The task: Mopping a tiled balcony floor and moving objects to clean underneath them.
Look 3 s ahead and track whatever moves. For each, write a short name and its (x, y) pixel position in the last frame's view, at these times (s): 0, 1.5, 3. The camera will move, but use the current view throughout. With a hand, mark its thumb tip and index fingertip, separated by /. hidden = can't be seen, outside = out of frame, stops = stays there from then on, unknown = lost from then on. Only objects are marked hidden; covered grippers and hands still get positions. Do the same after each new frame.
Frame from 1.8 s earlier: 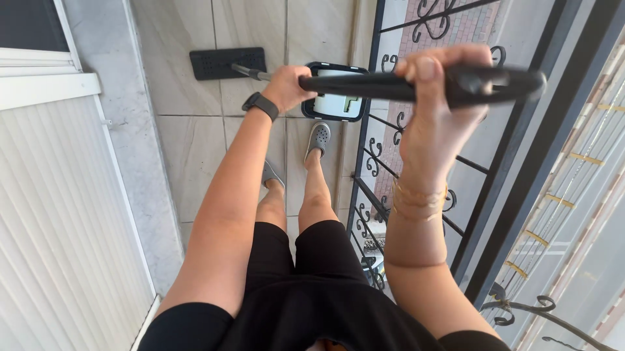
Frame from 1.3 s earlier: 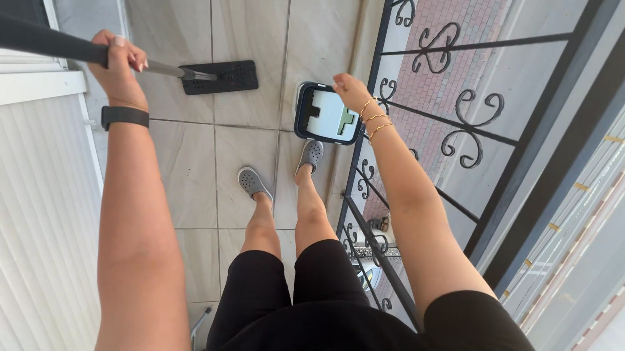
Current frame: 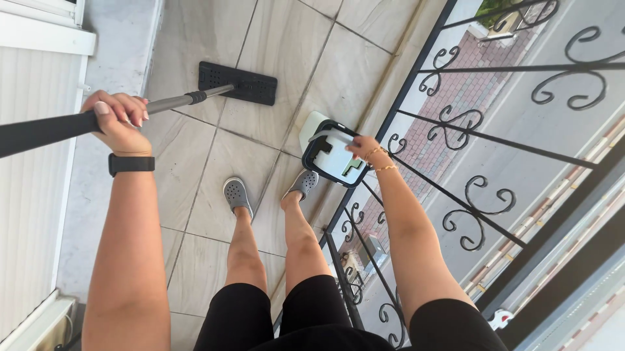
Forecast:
flat mop with black and steel handle: (156, 105) (108, 80) (339, 4)
pale blue mop bucket with dark rim: (333, 151) outside outside
left hand: (99, 98)/(118, 119) (86, 80)/(100, 80) (293, 9)/(287, 35)
right hand: (345, 150)/(352, 152) outside unknown

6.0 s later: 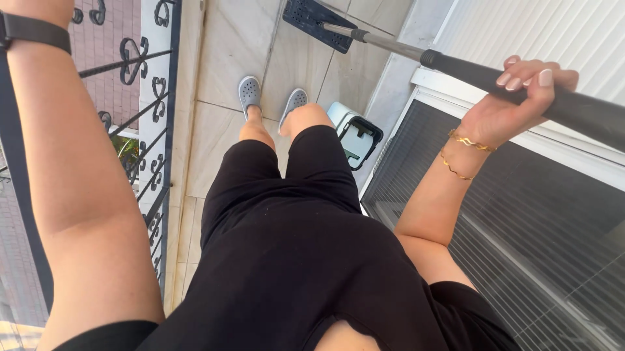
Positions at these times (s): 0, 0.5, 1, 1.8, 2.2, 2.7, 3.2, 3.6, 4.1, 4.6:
flat mop with black and steel handle: (420, 56) (409, 69) (417, 147) (296, 220) (286, 222) (324, 171) (354, 157) (335, 90) (374, 88) (459, 89)
right hand: (542, 72)/(534, 80) (523, 90)/(514, 100) (536, 186)/(524, 191) (349, 268)/(351, 261) (334, 293)/(337, 281) (408, 246)/(409, 247) (421, 242)/(428, 239) (402, 174)/(407, 173) (455, 183)/(454, 185) (505, 164)/(511, 165)

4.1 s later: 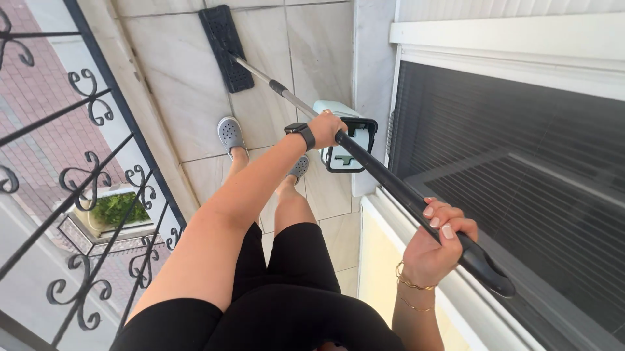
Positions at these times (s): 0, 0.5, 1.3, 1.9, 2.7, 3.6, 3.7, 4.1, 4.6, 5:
flat mop with black and steel handle: (317, 117) (414, 88) (437, 4) (437, 18) outside (449, 52) (448, 64) (432, 71) outside outside
left hand: (340, 141)/(337, 139) (415, 95)/(404, 99) (413, 21)/(402, 26) (406, 53)/(413, 43) (391, 23)/(399, 11) (413, 81)/(407, 74) (416, 89)/(408, 82) (407, 95)/(402, 89) outside outside
right hand: (446, 227)/(446, 230) (496, 218)/(508, 214) (490, 146)/(513, 142) (569, 171)/(553, 167) (531, 147)/(522, 147) (555, 238)/(528, 229) (554, 246)/(528, 240) (524, 226)/(512, 225) (467, 8)/(463, 16) outside

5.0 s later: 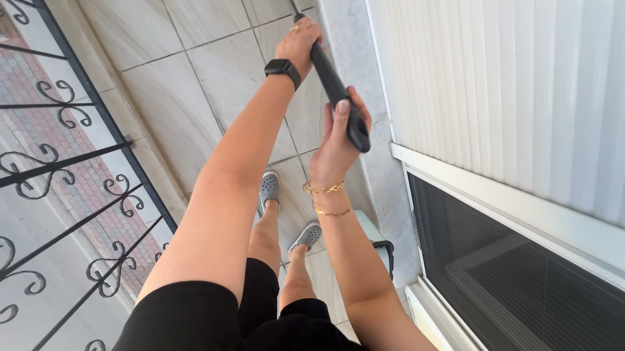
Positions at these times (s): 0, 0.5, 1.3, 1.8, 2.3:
flat mop with black and steel handle: (305, 31) (259, 41) (337, 258) (265, 192) (101, 106)
left hand: (322, 47)/(315, 41) (278, 48)/(268, 35) (365, 283)/(361, 275) (290, 216)/(290, 208) unknown
right hand: (340, 105)/(349, 98) (282, 104)/(280, 90) outside (324, 305)/(327, 295) (117, 131)/(109, 116)

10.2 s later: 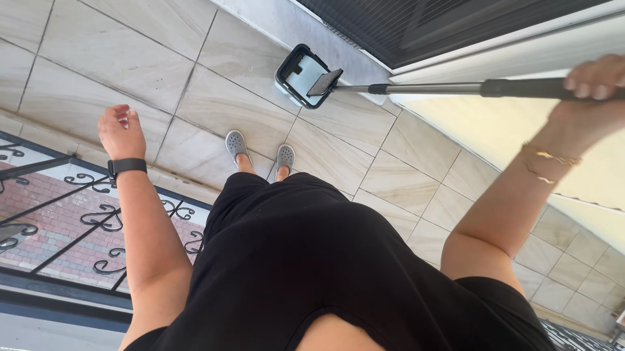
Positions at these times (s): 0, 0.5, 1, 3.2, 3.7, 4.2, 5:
flat mop with black and steel handle: (454, 88) (447, 70) (439, 49) (404, 186) (397, 151) (382, 83) outside
left hand: (131, 109)/(125, 106) (141, 88)/(135, 83) (149, 96)/(142, 91) (310, 99)/(310, 81) (284, 66)/(279, 45) (165, 115)/(155, 109) outside

